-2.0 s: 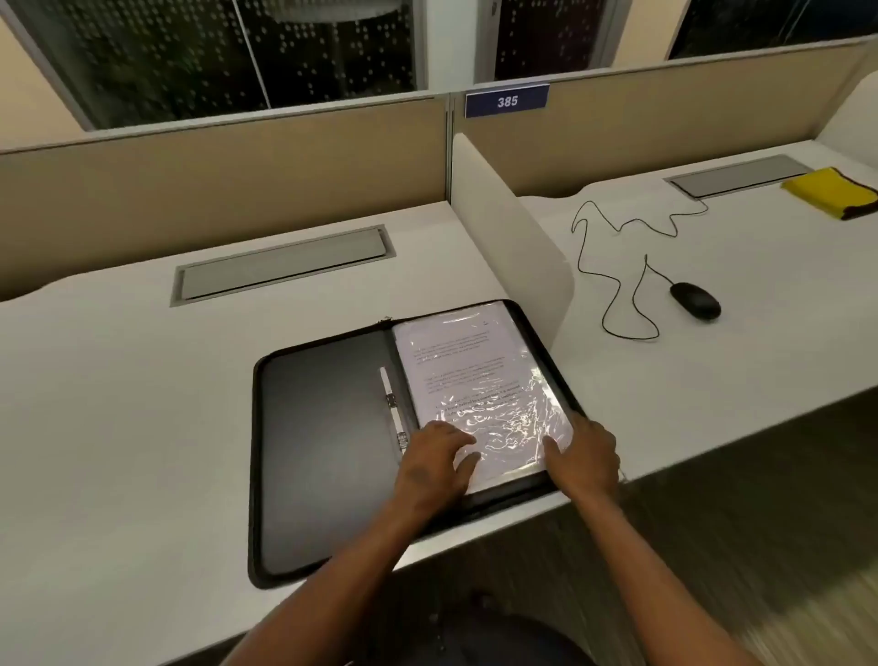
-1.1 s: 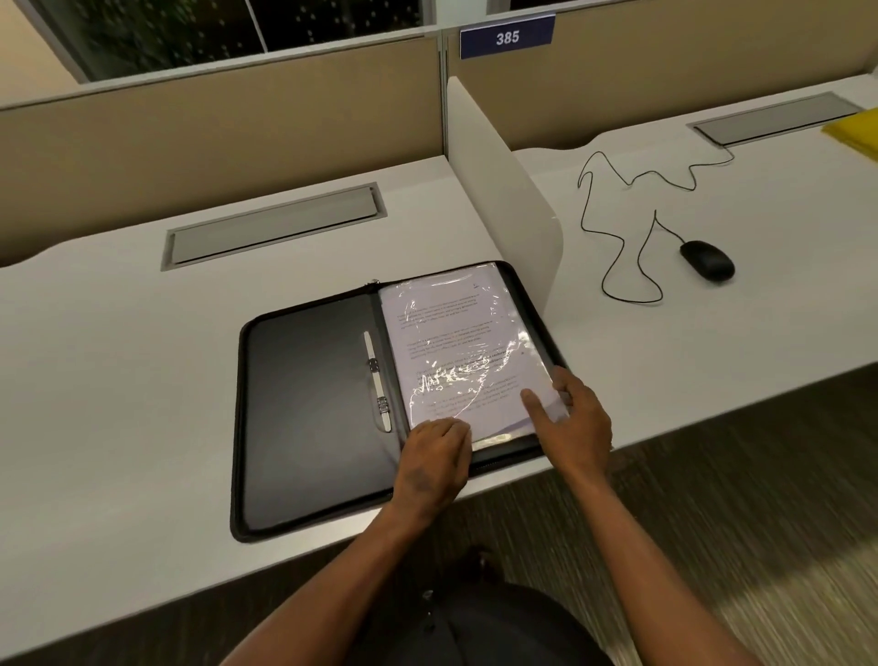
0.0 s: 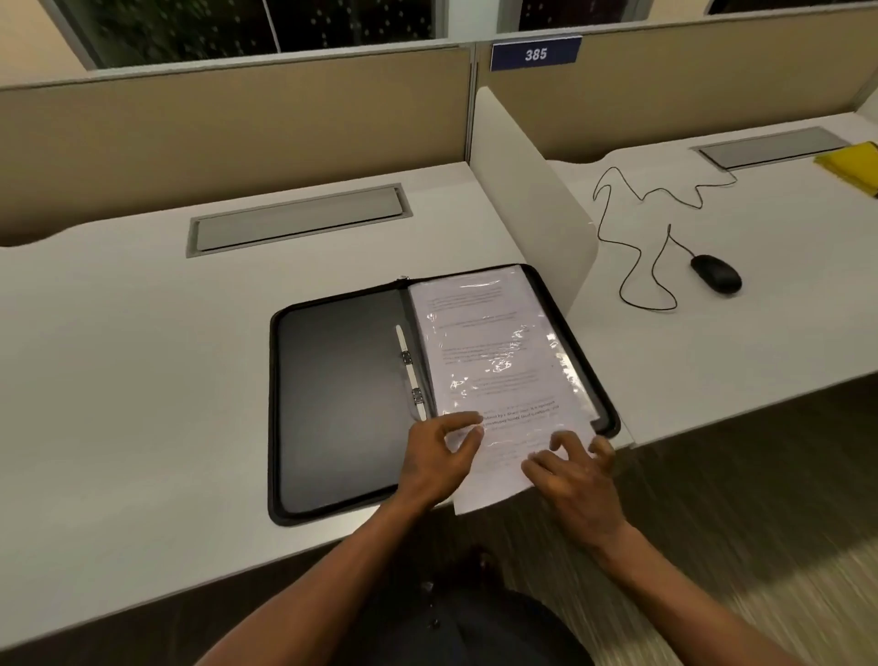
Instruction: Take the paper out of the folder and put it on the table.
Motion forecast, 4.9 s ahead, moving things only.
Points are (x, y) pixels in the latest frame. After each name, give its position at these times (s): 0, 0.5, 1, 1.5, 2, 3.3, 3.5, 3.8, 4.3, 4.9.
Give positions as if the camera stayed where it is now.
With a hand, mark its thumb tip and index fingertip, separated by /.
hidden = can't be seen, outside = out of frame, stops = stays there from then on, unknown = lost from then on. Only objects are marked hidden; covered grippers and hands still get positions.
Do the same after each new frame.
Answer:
printed paper sheet: (501, 405) (509, 433) (514, 488) (582, 536) (570, 464) (172, 406) (177, 408) (175, 408) (167, 412) (167, 412)
clear plastic sleeve: (494, 357) (454, 353) (454, 353) (454, 353) (454, 353) (454, 353) (454, 353) (454, 353) (455, 350) (356, 344)
left hand: (480, 428)/(480, 414) (462, 485)/(440, 443) (460, 555)/(439, 503) (490, 530)/(461, 487) (474, 457)/(467, 413) (114, 474)/(98, 438) (124, 474)/(112, 444) (128, 472)/(119, 436) (334, 453)/(334, 418) (355, 381)/(331, 363)
right hand: (541, 485)/(538, 475) (536, 543)/(536, 514) (590, 512)/(641, 482) (700, 599)/(683, 539) (713, 549)/(714, 493) (205, 444)/(217, 409) (204, 449)/(226, 410) (243, 420)/(262, 398) (497, 416)/(529, 394) (368, 457)/(359, 410)

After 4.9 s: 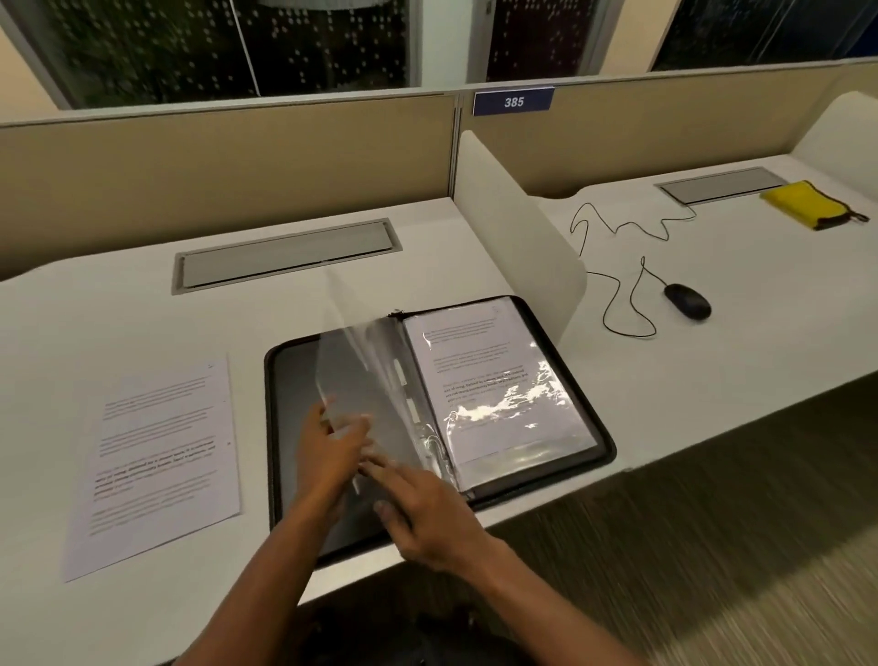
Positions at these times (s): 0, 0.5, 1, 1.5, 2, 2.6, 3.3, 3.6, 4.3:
printed paper sheet: (491, 380) (491, 380) (491, 380) (493, 373) (501, 398) (535, 497) (617, 551) (655, 548) (264, 453)
clear plastic sleeve: (370, 384) (369, 428) stops
left hand: (364, 420)/(338, 402) (388, 463)/(364, 422) (510, 443)/(509, 427) (503, 442)/(503, 431) (510, 456)/(502, 433) (498, 547)/(470, 522) (550, 536)/(541, 524) (551, 521)/(546, 486) (199, 488)/(176, 456)
right hand: (383, 498)/(371, 451) (521, 472)/(548, 425) (546, 454)/(558, 415) (527, 449)/(511, 404) (540, 459)/(539, 459) (565, 595)/(564, 557) (683, 555)/(661, 494) (731, 526)/(699, 496) (334, 442)/(319, 424)

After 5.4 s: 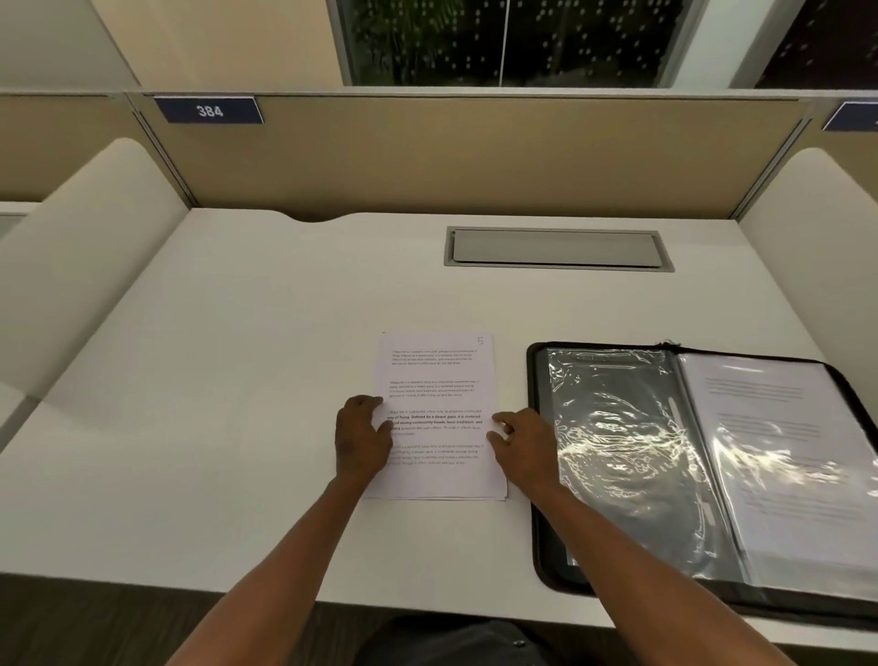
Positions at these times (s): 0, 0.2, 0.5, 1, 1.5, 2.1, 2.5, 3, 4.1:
clear plastic sleeve: (785, 464) (785, 464) (785, 464) (785, 464) (785, 464) (799, 475) (765, 423) (636, 456) (701, 488)
left hand: (388, 429)/(380, 406) (386, 424)/(378, 404) (408, 384)/(395, 358) (417, 369)/(392, 332) (424, 367)/(399, 329) (672, 510)/(664, 465) (800, 484)/(727, 429) (611, 498)/(581, 440) (871, 577)/(876, 565)
right hand: (490, 435)/(495, 418) (489, 435)/(496, 418) (469, 454)/(488, 420) (466, 451)/(488, 420) (486, 429)/(498, 414) (843, 560)/outside (763, 544)/(764, 496) (873, 587)/outside outside

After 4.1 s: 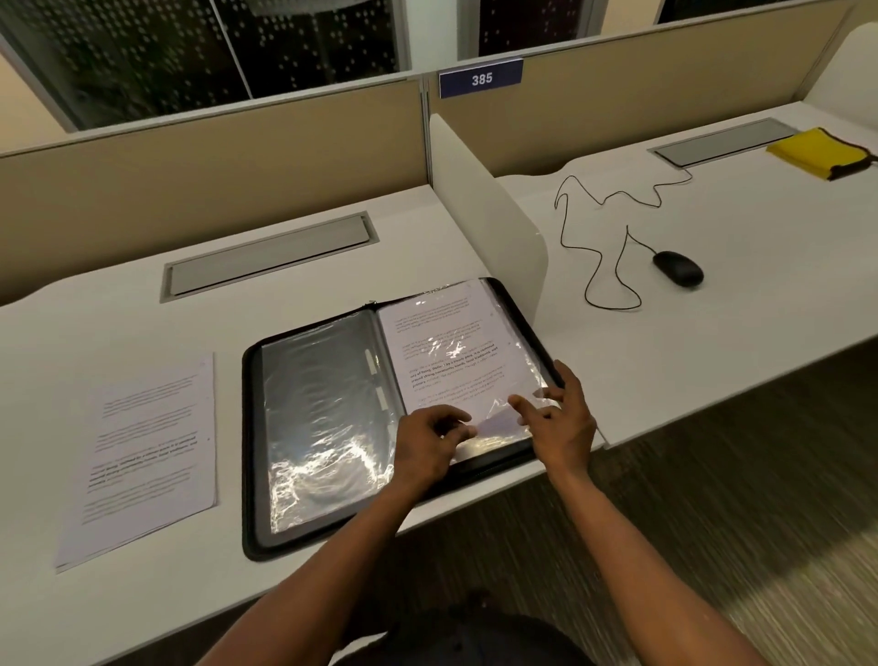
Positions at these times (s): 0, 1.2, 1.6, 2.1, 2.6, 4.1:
printed paper sheet: (456, 360) (471, 392) (496, 459) (516, 468) (562, 508) (149, 452)
left hand: (473, 429)/(471, 419) (464, 431)/(465, 420) (456, 501)/(434, 482) (474, 518)/(462, 489) (477, 484)/(483, 483) (84, 477)/(77, 454)
right hand: (509, 402)/(556, 365) (490, 462)/(492, 459) (520, 542)/(519, 520) (568, 467)/(580, 429) (661, 496)/(618, 493) (192, 444)/(191, 431)

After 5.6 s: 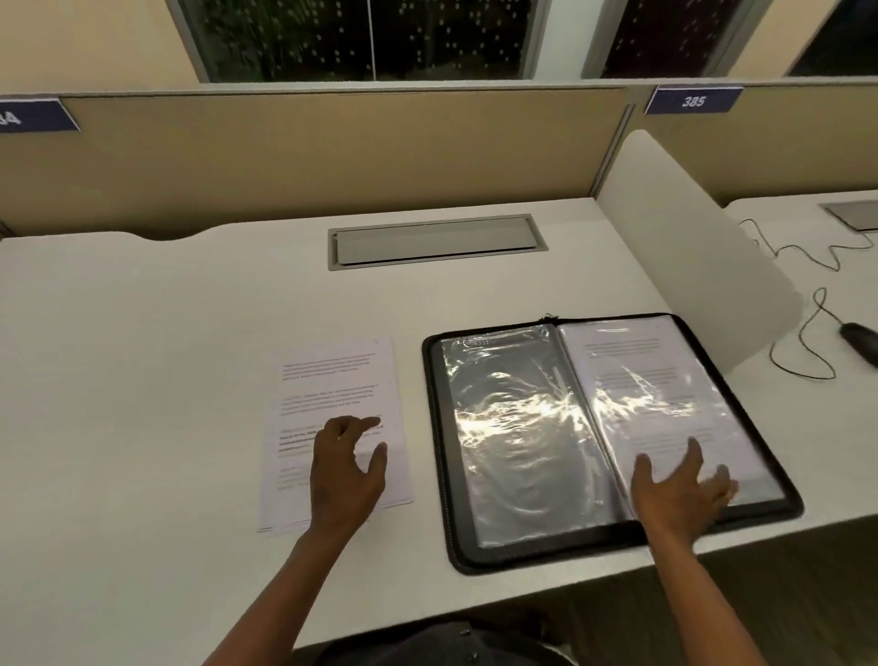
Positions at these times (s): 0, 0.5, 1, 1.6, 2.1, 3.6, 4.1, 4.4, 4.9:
printed paper sheet: (652, 401) (652, 401) (652, 401) (652, 401) (652, 401) (661, 398) (687, 460) (712, 531) (738, 543)
clear plastic sleeve: (656, 409) (668, 414) (672, 416) (580, 424) (595, 451) stops
clear plastic sleeve: hidden hidden hidden (734, 431) (734, 431) (689, 409) (672, 414) (665, 407) (665, 407)
left hand: (382, 448)/(376, 420) (601, 463)/(595, 440) (663, 461)/(644, 442) (565, 442)/(556, 424) (581, 472)/(562, 434) (739, 481)/(737, 479) (697, 510)/(690, 497) (705, 573)/(665, 523) (722, 592)/(704, 559)
right hand: (639, 461)/(690, 445) (698, 455)/(707, 430) (757, 448)/(786, 427) (691, 476)/(693, 439) (731, 488)/(757, 447) (705, 489)/(698, 456) (748, 539)/(749, 542) (760, 636)/(764, 607) (819, 572)/(819, 533)

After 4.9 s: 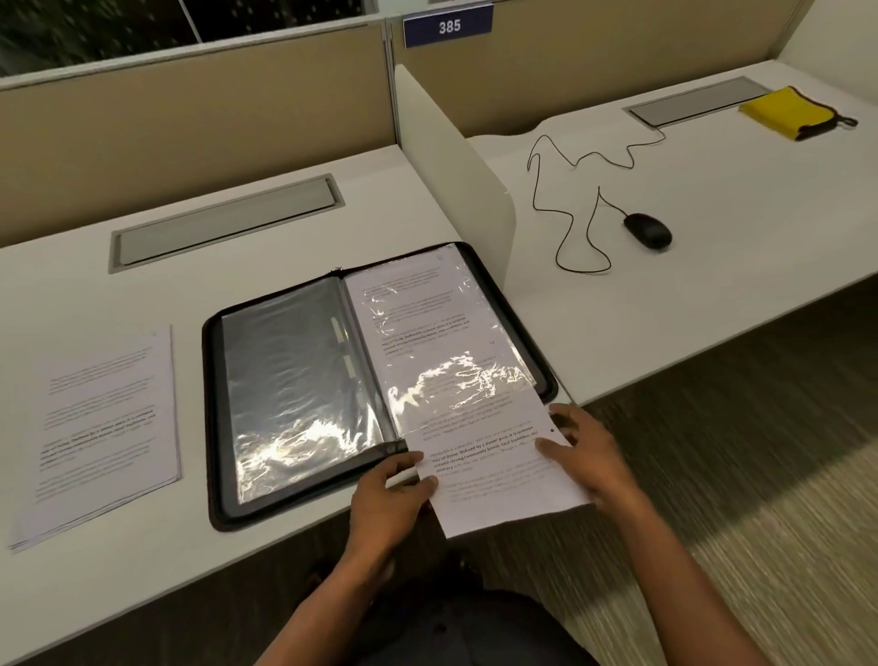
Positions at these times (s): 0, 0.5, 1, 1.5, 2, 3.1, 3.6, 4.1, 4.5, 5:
printed paper sheet: (480, 437) (518, 496) (275, 441) (84, 435) (102, 427) stops
clear plastic sleeve: (434, 335) (434, 335) (434, 335) (434, 335) (434, 335) (421, 338) (299, 356) (294, 386) stops
left hand: (431, 483)/(421, 459) (424, 462)/(435, 466) (153, 452)/(167, 428) outside/(0, 438) (20, 472)/(21, 438) (283, 444)/(276, 415) (307, 381)/(252, 346) (235, 439)/(204, 410) (436, 408)/(426, 375) (439, 377)/(441, 366)
right hand: (538, 443)/(547, 409) (598, 469)/(578, 471) (324, 429)/(317, 403) (138, 422)/(137, 404) (147, 425)/(162, 403) (403, 399)/(435, 377) (308, 496)/(304, 478) (474, 402)/(482, 371) (474, 368)/(541, 331) (475, 378)/(521, 338)

